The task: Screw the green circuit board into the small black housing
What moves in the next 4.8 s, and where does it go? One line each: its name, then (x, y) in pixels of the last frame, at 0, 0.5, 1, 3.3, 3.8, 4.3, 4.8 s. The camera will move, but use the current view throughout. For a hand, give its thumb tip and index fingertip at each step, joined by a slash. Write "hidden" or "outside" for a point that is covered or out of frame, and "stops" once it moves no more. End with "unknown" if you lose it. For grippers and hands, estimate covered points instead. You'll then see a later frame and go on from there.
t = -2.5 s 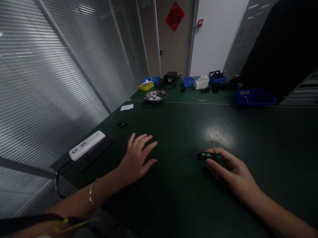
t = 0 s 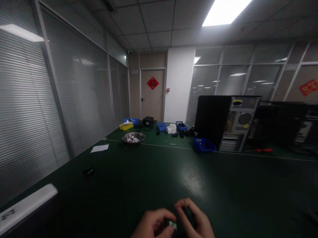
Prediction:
small black housing with green circuit board: (171, 224) (172, 222) (171, 221) (172, 205) (172, 206) (182, 192) (183, 197)
screwdriver with dark green handle: (188, 213) (190, 211) (206, 196) hidden (195, 219) (202, 205) (200, 200)
left hand: (177, 230)/(178, 222) (177, 226)/(180, 221) (174, 223)/(178, 219) (174, 205)/(176, 205) (174, 206)/(177, 202) (184, 192)/(187, 191) (184, 197)/(187, 196)
right hand: (177, 208)/(174, 211) (180, 205)/(178, 205) (196, 190)/(196, 187) unknown

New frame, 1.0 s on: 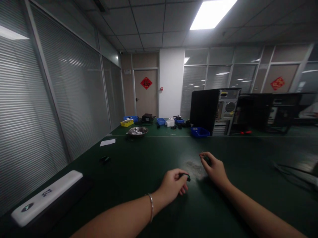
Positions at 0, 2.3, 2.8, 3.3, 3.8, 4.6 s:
small black housing with green circuit board: (185, 177) (184, 166) (184, 168) (190, 160) (191, 164) (192, 165)
screwdriver with dark green handle: (207, 160) hidden (202, 171) (205, 164) (203, 161) (204, 166)
left hand: (188, 176)/(189, 176) (186, 164)/(187, 168) (186, 167)/(187, 166) (191, 160)/(193, 159) (191, 163)/(193, 163) (192, 163)/(193, 164)

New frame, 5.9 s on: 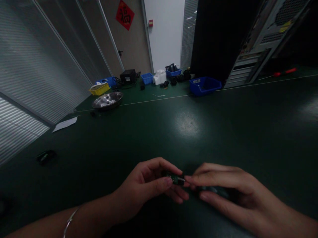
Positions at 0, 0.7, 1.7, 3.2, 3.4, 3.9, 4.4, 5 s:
small black housing with green circuit board: (174, 179) (174, 176) (169, 169) (175, 180) (176, 181) (176, 181) (176, 181) (180, 189)
screwdriver with dark green handle: (204, 188) (205, 190) (207, 187) (207, 189) (207, 190) (207, 191) (210, 186) (217, 188)
left hand: (173, 180)/(181, 174) (175, 181)/(177, 168) (166, 165)/(174, 160) (178, 183)/(189, 176) (177, 184)/(190, 177) (177, 184)/(190, 176) (183, 198)/(189, 176) (184, 200)/(195, 189)
right hand: (202, 197)/(182, 179) (204, 201)/(186, 185) (202, 195)/(185, 179) (204, 199)/(186, 184) (205, 200)/(187, 186) (204, 201)/(185, 184) (203, 194)/(190, 181) (206, 201)/(194, 193)

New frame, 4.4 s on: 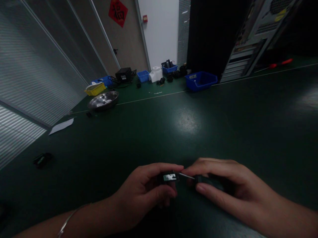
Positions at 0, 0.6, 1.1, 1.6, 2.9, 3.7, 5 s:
small black housing with green circuit board: (170, 177) (174, 185) (181, 207) (179, 204) (170, 177) (171, 176) (185, 192)
screwdriver with dark green handle: (203, 180) (210, 182) (214, 210) (213, 205) (203, 182) (207, 191) (214, 183)
left hand: (178, 193)/(183, 171) (178, 195)/(190, 183) (194, 230)/(197, 220) (189, 222)/(197, 208) (173, 183)/(179, 172) (172, 181)/(177, 170) (187, 205)/(188, 188)
right hand: (197, 188)/(184, 176) (201, 195)/(188, 188) (210, 216)/(193, 222) (208, 212)/(191, 211) (198, 189)/(191, 189) (203, 205)/(195, 200) (190, 188)/(192, 187)

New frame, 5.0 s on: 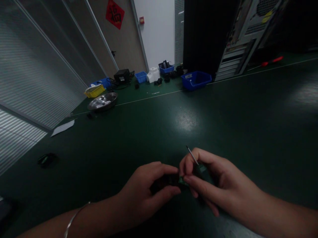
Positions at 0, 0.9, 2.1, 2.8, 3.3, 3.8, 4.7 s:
small black housing with green circuit board: (177, 180) (179, 181) (165, 168) (166, 172) (165, 173) (164, 172) (165, 168)
screwdriver with dark green handle: (202, 171) (203, 173) (195, 176) (195, 180) stops
left hand: (179, 191)/(181, 178) (177, 186)/(184, 176) (165, 172)/(172, 162) (167, 177)/(175, 169) (166, 177)/(173, 169) (165, 176)/(173, 170) (166, 175)/(169, 159)
right hand: (180, 176)/(184, 175) (188, 177)/(179, 173) (193, 188)/(175, 176) (196, 190)/(177, 180) (194, 191)/(175, 181) (192, 192)/(175, 182) (190, 190)/(174, 176)

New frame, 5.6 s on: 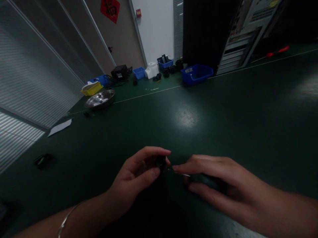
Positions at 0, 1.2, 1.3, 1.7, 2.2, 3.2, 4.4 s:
small black housing with green circuit board: (162, 163) (163, 166) (165, 169) (168, 173) (165, 166) stops
left hand: (159, 169)/(166, 153) (161, 169)/(166, 165) (162, 170)/(166, 165) (168, 178)/(171, 170) (162, 171)/(168, 164) (163, 166)/(168, 164) (161, 168)/(167, 162)
right hand: (197, 189)/(175, 170) (194, 184)/(174, 167) (194, 185)/(175, 167) (193, 187)/(180, 181) stops

